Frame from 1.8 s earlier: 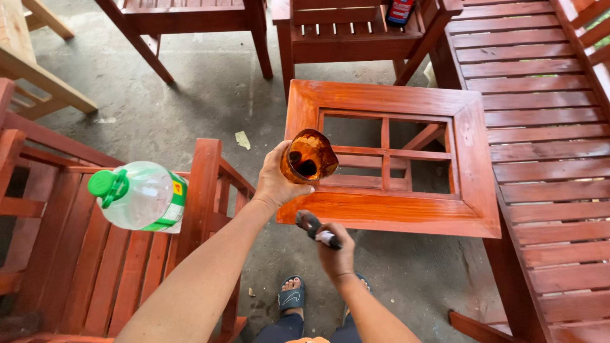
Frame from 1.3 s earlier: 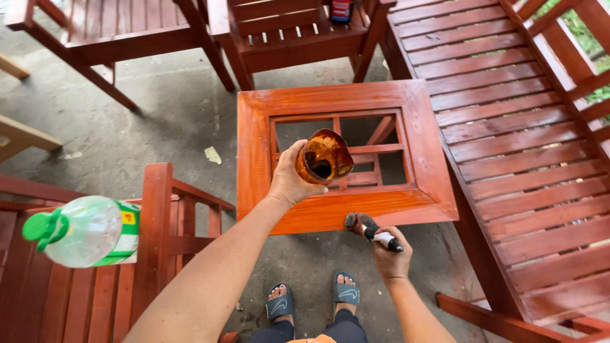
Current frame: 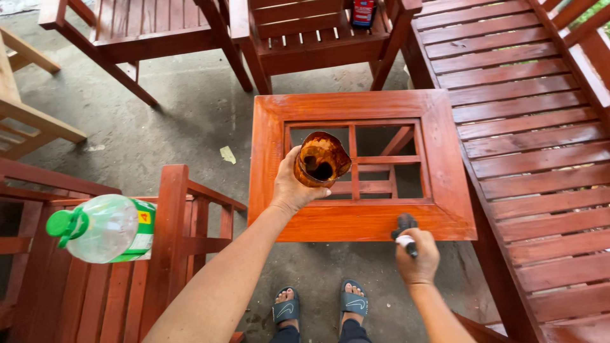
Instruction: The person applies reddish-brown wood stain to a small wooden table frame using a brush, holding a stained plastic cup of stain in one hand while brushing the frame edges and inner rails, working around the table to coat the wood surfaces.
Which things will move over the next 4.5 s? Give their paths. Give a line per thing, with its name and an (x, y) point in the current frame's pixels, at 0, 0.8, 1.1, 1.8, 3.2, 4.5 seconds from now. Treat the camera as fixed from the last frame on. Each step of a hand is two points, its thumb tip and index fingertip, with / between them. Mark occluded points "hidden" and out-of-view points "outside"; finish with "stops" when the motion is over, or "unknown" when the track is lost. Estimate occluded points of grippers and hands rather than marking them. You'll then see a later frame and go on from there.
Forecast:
stained plastic cup: (321, 160) (255, 169) (270, 164) (361, 156) (354, 157) (273, 143)
black-handled paintbrush: (406, 235) (259, 252) (284, 248) (400, 250) (462, 221) (308, 199)
left hand: (332, 190)/(300, 147) (267, 197)/(234, 158) (281, 195)/(248, 153) (364, 189)/(341, 137) (363, 189)/(334, 143) (284, 172)/(253, 132)
right hand: (404, 239)/(404, 236) (259, 263)/(256, 256) (284, 259)/(284, 252) (401, 254)/(405, 251) (458, 221)/(462, 217) (313, 200)/(306, 196)

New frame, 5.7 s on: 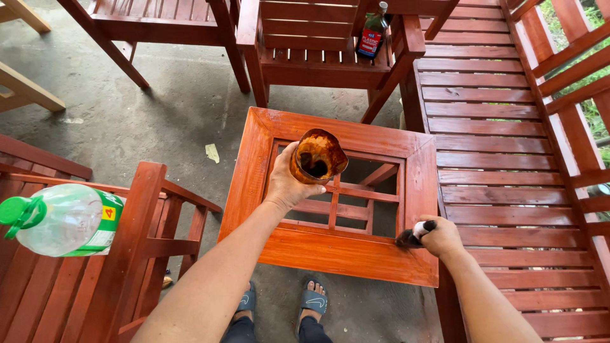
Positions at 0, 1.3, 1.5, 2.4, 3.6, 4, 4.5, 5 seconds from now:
stained plastic cup: (318, 157) (241, 139) (236, 137) (248, 142) (241, 137) (225, 126) (224, 125) (237, 128)
black-handled paintbrush: (416, 233) (286, 176) (283, 156) (271, 211) (260, 217) (268, 158) (271, 122) (262, 172)
left hand: (326, 190)/(300, 144) (250, 167)/(221, 127) (245, 166)/(217, 126) (257, 170)/(231, 132) (252, 164)/(221, 127) (234, 153)/(208, 116) (234, 152)/(210, 115) (247, 156)/(219, 118)
right hand: (418, 231)/(414, 224) (285, 181)/(284, 175) (282, 159)/(280, 154) (274, 226)/(270, 220) (264, 215)/(261, 207) (269, 155)/(267, 147) (273, 126)/(266, 120) (265, 181)/(260, 181)

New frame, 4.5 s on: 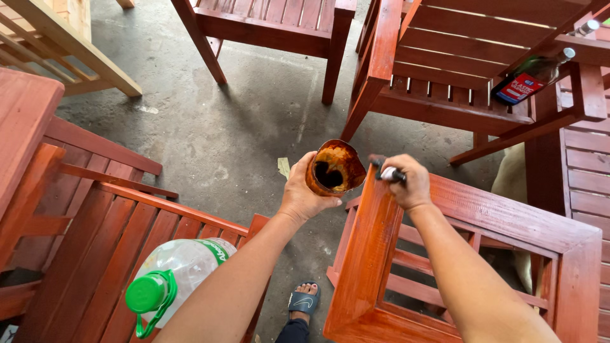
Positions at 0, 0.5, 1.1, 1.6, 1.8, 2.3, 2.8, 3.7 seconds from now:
stained plastic cup: (335, 169) (351, 176) (362, 194) (364, 197) (361, 197) (346, 186) (337, 171) (325, 161)
black-handled paintbrush: (387, 171) (368, 230) (360, 303) (367, 325) (374, 291) (353, 298) (380, 199) (359, 188)
left hand: (342, 202)/(318, 153) (358, 211)/(331, 160) (370, 231)/(342, 179) (372, 233)/(344, 181) (367, 232)/(339, 181) (355, 221)/(326, 171) (344, 204)/(319, 155) (335, 192)/(304, 147)
right hand: (387, 176)/(382, 169) (371, 241)/(367, 241) (364, 319)/(359, 316) (375, 334)/(370, 328) (382, 296)/(375, 287) (360, 301)/(356, 293) (379, 199)/(377, 190) (346, 202)/(347, 202)

